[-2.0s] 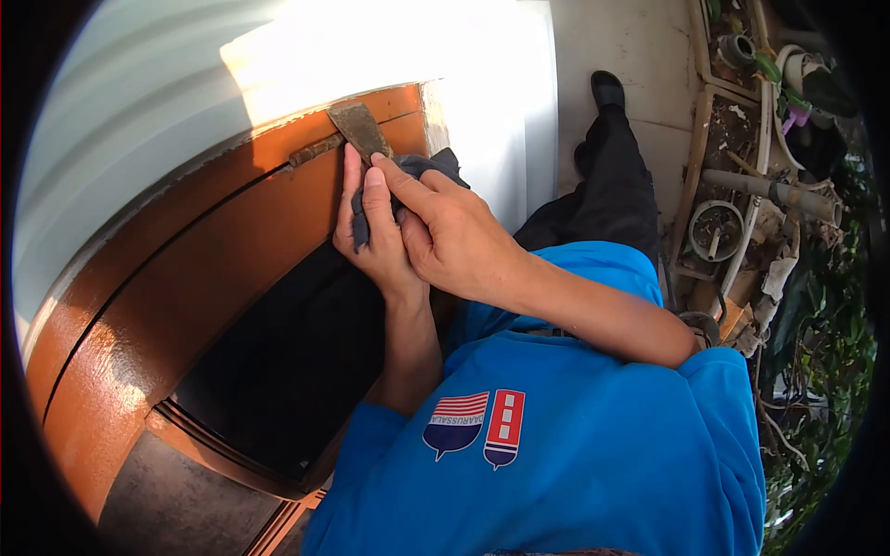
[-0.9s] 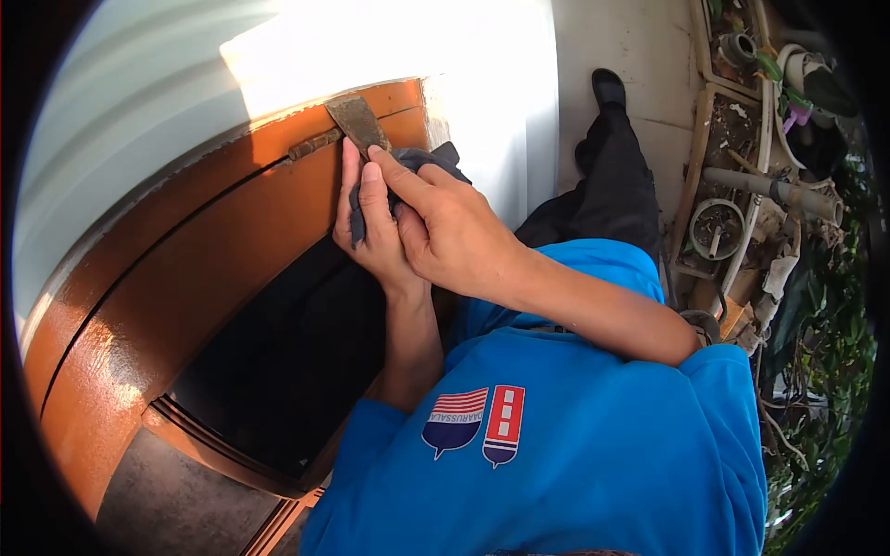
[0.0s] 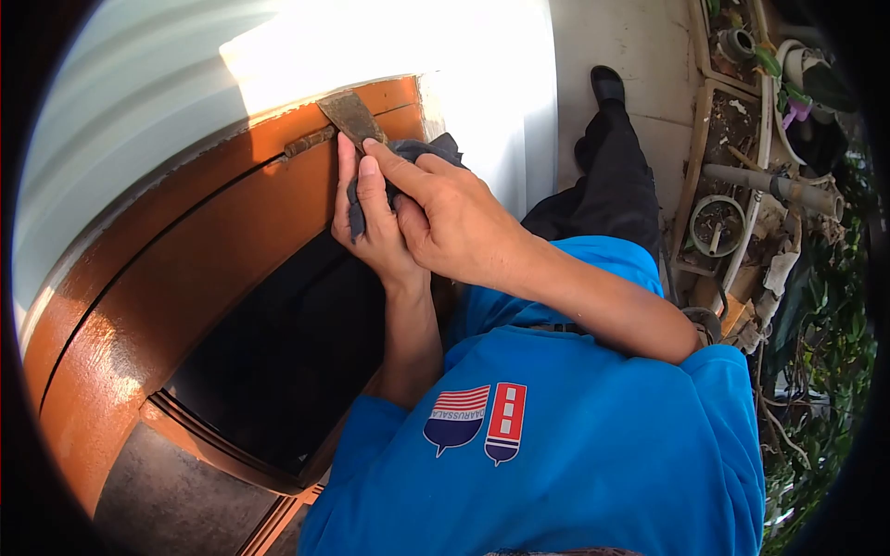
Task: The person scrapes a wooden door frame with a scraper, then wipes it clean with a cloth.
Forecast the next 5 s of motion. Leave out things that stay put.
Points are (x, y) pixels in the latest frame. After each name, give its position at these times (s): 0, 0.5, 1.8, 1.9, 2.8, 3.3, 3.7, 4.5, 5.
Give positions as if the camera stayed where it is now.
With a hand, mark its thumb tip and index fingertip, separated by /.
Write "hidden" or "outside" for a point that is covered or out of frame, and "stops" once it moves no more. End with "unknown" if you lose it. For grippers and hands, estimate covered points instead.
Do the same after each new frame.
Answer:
metal scraper with dark handle: (355, 124) (349, 126) (343, 127) (341, 131) (332, 136) (326, 133) (322, 134) (311, 141) (310, 146)
dark gray cloth: (410, 150) (406, 156) (403, 154) (403, 160) (398, 163) (392, 161) (389, 161) (380, 169) (382, 173)
left hand: (361, 167)/(349, 136) (355, 171)/(341, 138) (350, 178)/(339, 144) (349, 182)/(339, 147) (348, 198)/(333, 158) (352, 196)/(346, 163) (364, 204)/(342, 170) (379, 208)/(333, 186) (378, 207)/(334, 186)
right hand: (402, 202)/(378, 149) (397, 206)/(374, 150) (390, 213)/(370, 152) (387, 217)/(370, 156) (372, 226)/(363, 163) (371, 222)/(357, 158) (365, 225)/(355, 161) (370, 229)/(334, 159) (371, 233)/(338, 160)

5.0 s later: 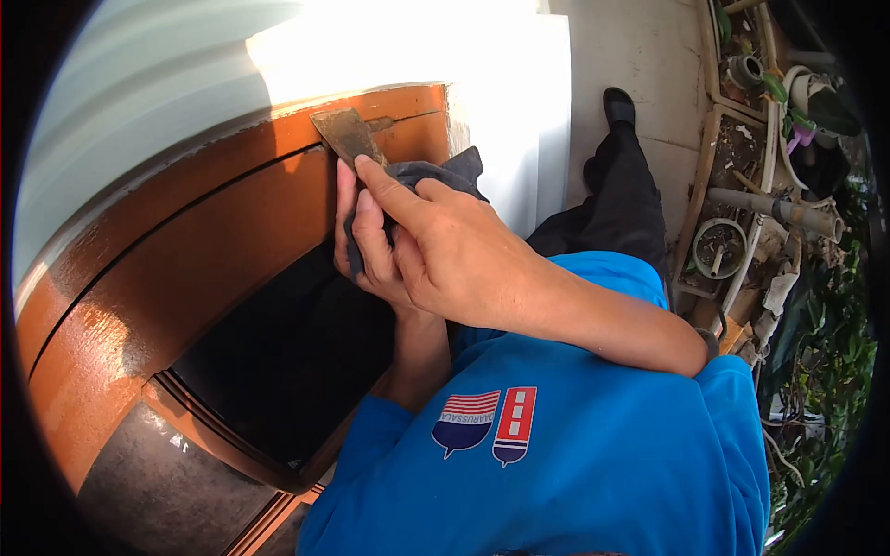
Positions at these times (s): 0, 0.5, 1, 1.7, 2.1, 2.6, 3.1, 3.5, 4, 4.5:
metal scraper with dark handle: (349, 139) (352, 132) (359, 129) (383, 132) (394, 129) (402, 131) (361, 126) (322, 149) (314, 145) (298, 149)
dark gray cloth: (419, 172) (423, 168) (428, 164) (448, 167) (453, 163) (459, 165) (423, 164) (394, 186) (396, 185) (384, 187)
left hand: (413, 204)/(369, 181) (410, 202)/(373, 175) (404, 201)/(385, 172) (403, 188)/(391, 157) (414, 180)/(403, 152) (420, 185)/(413, 154) (378, 192)/(362, 155) (389, 208)/(336, 212) (382, 203)/(329, 216) (368, 210)/(318, 229)
right hand: (403, 230)/(374, 156) (403, 226)/(382, 156) (404, 219)/(387, 155) (429, 211)/(405, 153) (440, 205)/(414, 146) (446, 205)/(418, 146) (413, 209)/(379, 144) (379, 244)/(346, 164) (364, 247)/(340, 168) (358, 249)/(323, 170)

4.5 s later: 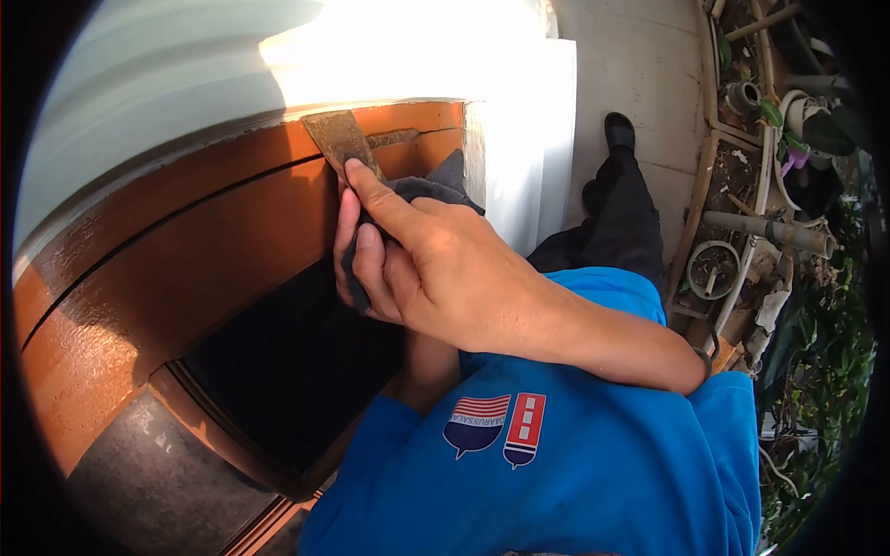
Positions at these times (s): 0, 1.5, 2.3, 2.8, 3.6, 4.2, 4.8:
metal scraper with dark handle: (343, 146) (322, 151) (305, 155) (287, 162) (284, 166) (281, 158) (287, 166)
dark gray cloth: (428, 189) (413, 196) (396, 202) (397, 207) (390, 209) (380, 201) (375, 216)
left hand: (411, 209)/(361, 223) (390, 218)/(345, 245) (367, 218)/(328, 250) (352, 227)/(320, 264) (348, 237)/(312, 293) (347, 231)/(300, 274) (351, 274)/(306, 248)
right hand: (394, 246)/(365, 169) (382, 262)/(344, 171) (371, 264)/(325, 172) (356, 279)/(314, 175) (362, 281)/(313, 178) (362, 277)/(311, 168) (366, 274)/(315, 170)

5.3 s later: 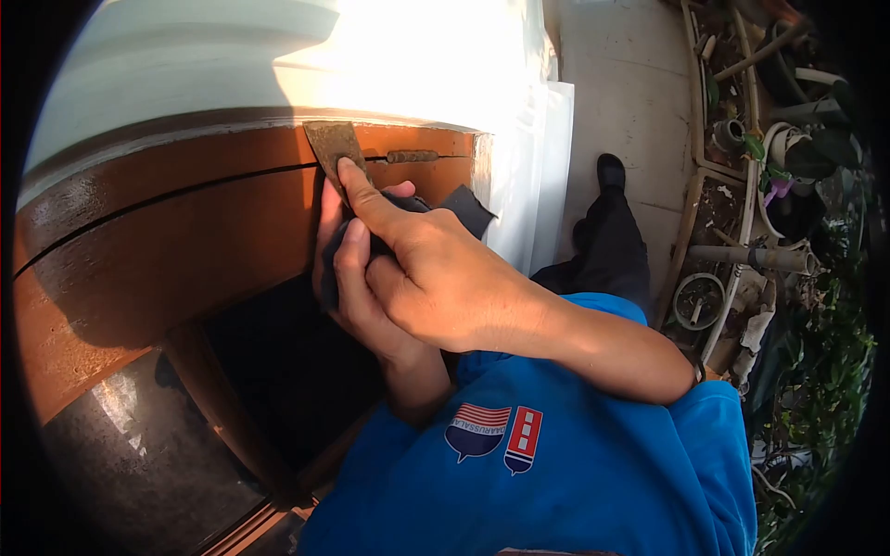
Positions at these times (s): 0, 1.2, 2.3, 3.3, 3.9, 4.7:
metal scraper with dark handle: (337, 150) (296, 158) (282, 160) (272, 176) (254, 173) (249, 177)
dark gray cloth: (452, 207) (425, 210) (424, 211) (416, 228) (265, 337) (249, 353)
left hand: (363, 260)/(339, 201) (358, 233)/(313, 221) (342, 229)/(304, 225) (347, 246)/(288, 244) (308, 279)/(263, 249) (299, 273)/(227, 305)
right hand: (387, 258)/(357, 163) (360, 278)/(319, 170) (362, 283)/(312, 173) (336, 297)/(310, 201) (315, 289)/(288, 164) (297, 290)/(283, 177)

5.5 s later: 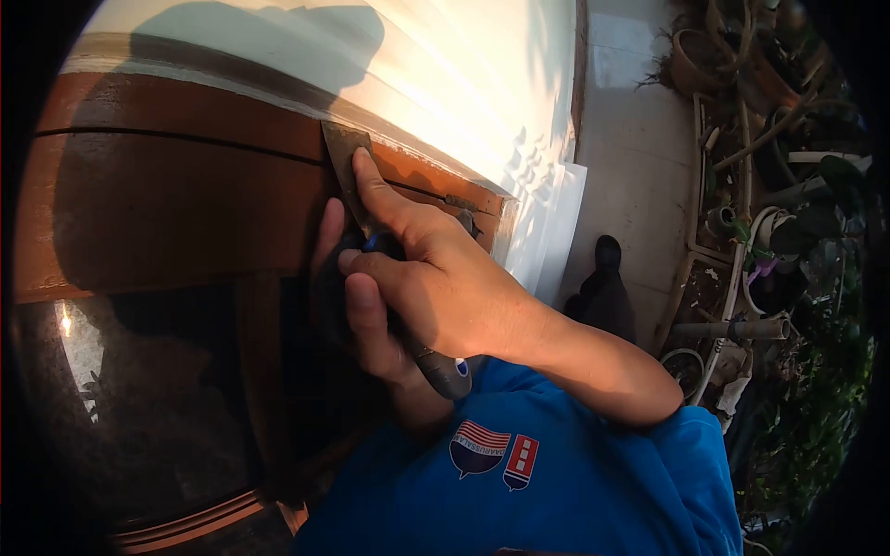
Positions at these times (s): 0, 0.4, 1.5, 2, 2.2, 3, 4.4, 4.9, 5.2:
metal scraper with dark handle: (348, 167) (339, 172) (353, 168) (350, 167) (351, 167) (388, 185) (415, 184) (423, 185) (395, 194)
dark gray cloth: (330, 299) (331, 319) (344, 306) (341, 305) (346, 303) (390, 287) (406, 288) (411, 281) (392, 307)
left hand: (390, 218)/(344, 269) (388, 218)/(349, 273) (386, 202)/(363, 253) (374, 201)/(368, 252) (384, 194)/(372, 242) (444, 235)/(413, 225) (435, 256)/(423, 227) (434, 249)/(432, 222) (413, 280)/(405, 231)
right hand: (353, 259)/(362, 167) (356, 263)/(363, 164) (371, 269)/(370, 168) (372, 269)/(366, 165) (375, 270)/(368, 166) (407, 266)/(402, 179) (434, 252)/(425, 179) (436, 246)/(431, 176) (421, 269)/(411, 184)

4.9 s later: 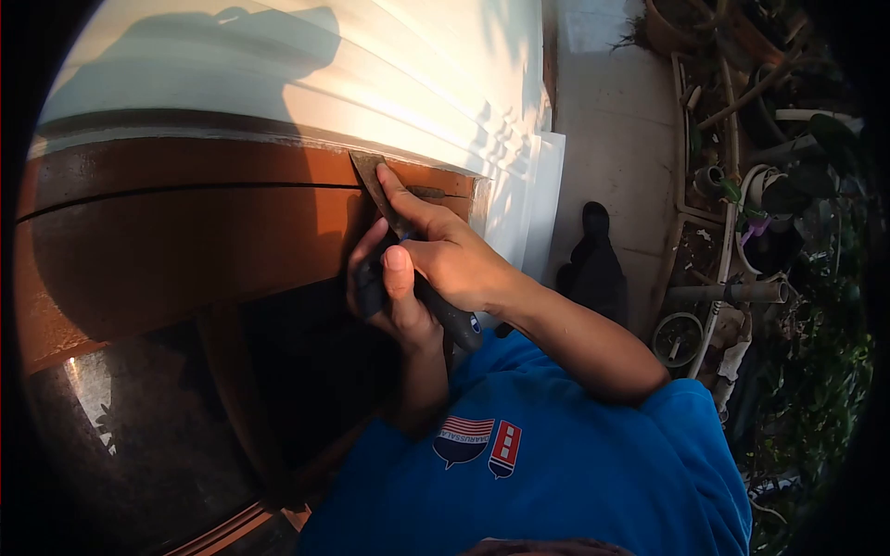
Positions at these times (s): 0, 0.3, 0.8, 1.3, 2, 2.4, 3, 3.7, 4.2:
metal scraper with dark handle: (373, 183) (340, 200) (277, 182) (241, 184) (248, 194) (250, 180) (250, 186) (219, 182) (203, 193)
dark gray cloth: (369, 288) (349, 320) (301, 325) (262, 365) (308, 412) (330, 411) hidden hidden hidden
left hand: (385, 254)/(385, 221) (363, 292)/(354, 238) (298, 293)/(292, 259) (274, 368)/(227, 283) (430, 411)/(252, 352) (407, 371)/(290, 341) (385, 377)/(313, 353) (328, 383)/(273, 362) (307, 419)/(250, 381)
right hand: (392, 247)/(382, 171) (375, 276)/(359, 185) (298, 290)/(296, 179) (274, 296)/(258, 219) (250, 254)/(271, 163) (257, 258)/(272, 165) (261, 260)/(271, 163) (220, 268)/(244, 167) (203, 276)/(228, 166)

